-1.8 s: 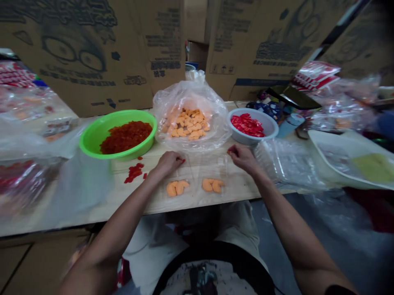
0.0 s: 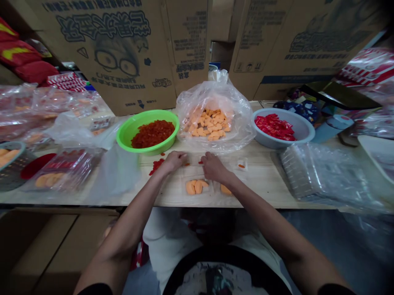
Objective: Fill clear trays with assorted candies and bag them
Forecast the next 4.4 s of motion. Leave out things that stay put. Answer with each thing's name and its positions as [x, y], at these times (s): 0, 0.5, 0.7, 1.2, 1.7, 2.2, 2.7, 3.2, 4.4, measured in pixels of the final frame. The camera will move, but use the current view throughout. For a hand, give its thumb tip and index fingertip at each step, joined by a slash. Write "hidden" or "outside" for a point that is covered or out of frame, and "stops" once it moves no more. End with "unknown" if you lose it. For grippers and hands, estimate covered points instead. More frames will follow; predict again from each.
right hand: [207, 169]/[203, 163] [206, 170]/[203, 163] [206, 170]/[203, 163] [206, 167]/[202, 160] [199, 167]/[195, 161] [206, 170]/[200, 162] [204, 168]/[201, 162] [205, 169]/[200, 162] [200, 164]/[200, 158]

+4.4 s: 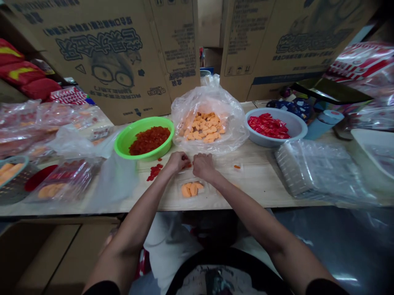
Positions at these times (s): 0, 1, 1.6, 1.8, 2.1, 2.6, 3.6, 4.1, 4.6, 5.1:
left hand: [188, 161]/[188, 162] [184, 156]/[185, 159] [217, 165]/[220, 166] [217, 162]/[218, 161] [219, 158]/[217, 151] [223, 152]/[229, 151] [204, 149]/[207, 148] [158, 141]/[158, 141] [153, 140]/[156, 138] [230, 156]/[234, 156]
right hand: [196, 167]/[196, 162] [242, 170]/[236, 166] [243, 179]/[241, 166] [242, 178]/[241, 166] [243, 178]/[241, 166] [243, 178]/[241, 166] [234, 169]/[228, 163] [226, 163]/[222, 162] [227, 163]/[220, 158] [256, 170]/[250, 164]

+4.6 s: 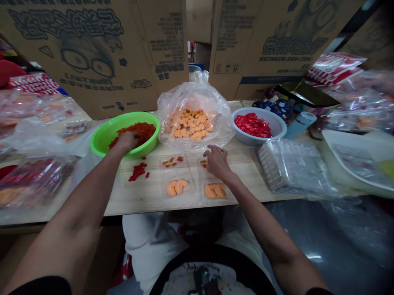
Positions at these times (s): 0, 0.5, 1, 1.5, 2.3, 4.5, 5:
left hand: [136, 138]/[139, 136] [215, 155]/[220, 155] [147, 127]/[148, 124] [180, 161]/[179, 164] [165, 161]/[168, 161] [193, 157]/[195, 156] [175, 150]/[183, 152]
right hand: [212, 161]/[206, 157] [240, 169]/[235, 163] [232, 165]/[224, 156] [226, 167]/[219, 163] [192, 169]/[182, 162] [233, 111]/[230, 112] unknown

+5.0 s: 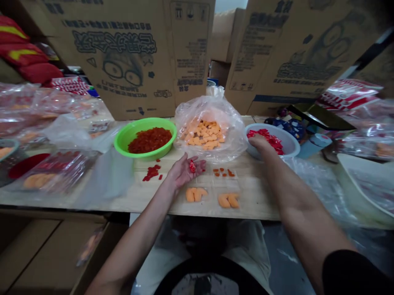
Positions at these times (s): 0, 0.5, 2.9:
red candy sachet: [192, 167] hidden [186, 175]
left hand: [192, 155]/[199, 158] [183, 172]/[186, 168] [229, 195]/[230, 187]

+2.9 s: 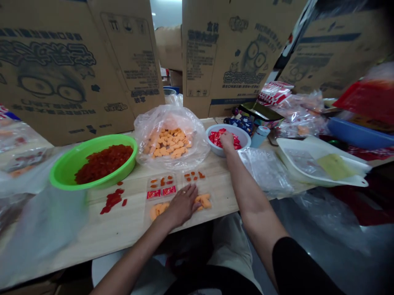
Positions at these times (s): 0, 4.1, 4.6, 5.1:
clear plastic tray lid: hidden [197, 194] [180, 197] [154, 199]
clear plastic tray lid: hidden [199, 193] [184, 195] [214, 179]
right hand: [216, 133]/[218, 133] [195, 183]/[190, 160] [177, 197]/[174, 170] [204, 179]/[204, 160]

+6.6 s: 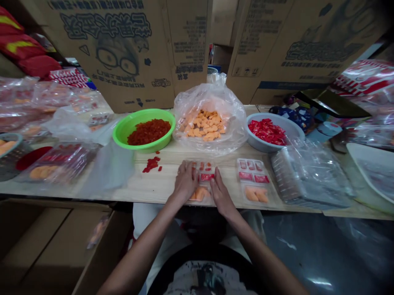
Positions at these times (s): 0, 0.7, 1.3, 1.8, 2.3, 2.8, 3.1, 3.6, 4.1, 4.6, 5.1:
clear compartment candy tray: [201, 180] [199, 179] [202, 177] [204, 176] [204, 176] [204, 176] [204, 176] [204, 176] [202, 175] [225, 191] [214, 203]
clear plastic tray lid: [201, 180] [200, 179] [203, 177] [204, 176] [204, 176] [204, 176] [204, 176] [204, 176] [202, 175] [225, 191] [214, 203]
small clear plastic bag: hidden hidden [110, 168] [160, 188] [177, 185] [181, 178] [175, 176] [184, 166] [189, 166] [187, 171] [195, 175]
red candy sachet: hidden hidden [197, 175] [192, 175] hidden hidden hidden hidden [196, 173] [217, 186] [207, 201]
red candy sachet: [207, 177] [206, 176] [205, 175] [211, 172] [211, 172] [211, 172] [210, 172] [208, 171] [207, 170] [226, 180] [217, 193]
left hand: [196, 172]/[192, 163] [211, 194]/[209, 174] [109, 176]/[110, 179] [161, 191]/[164, 192] [181, 202]/[176, 184] [173, 188]/[178, 176] [163, 181]/[167, 174] [168, 193]/[179, 191] [189, 183]/[193, 169] [171, 181]/[180, 167] [178, 184]/[194, 169]
right hand: [211, 179]/[215, 168] [204, 171]/[203, 163] [209, 174]/[205, 162] [176, 192]/[171, 184] [191, 186]/[193, 182] [192, 183]/[193, 174] [191, 184]/[187, 171] [202, 174]/[197, 165] [212, 166]/[209, 167] [223, 176]/[220, 173] [216, 185]/[216, 184]

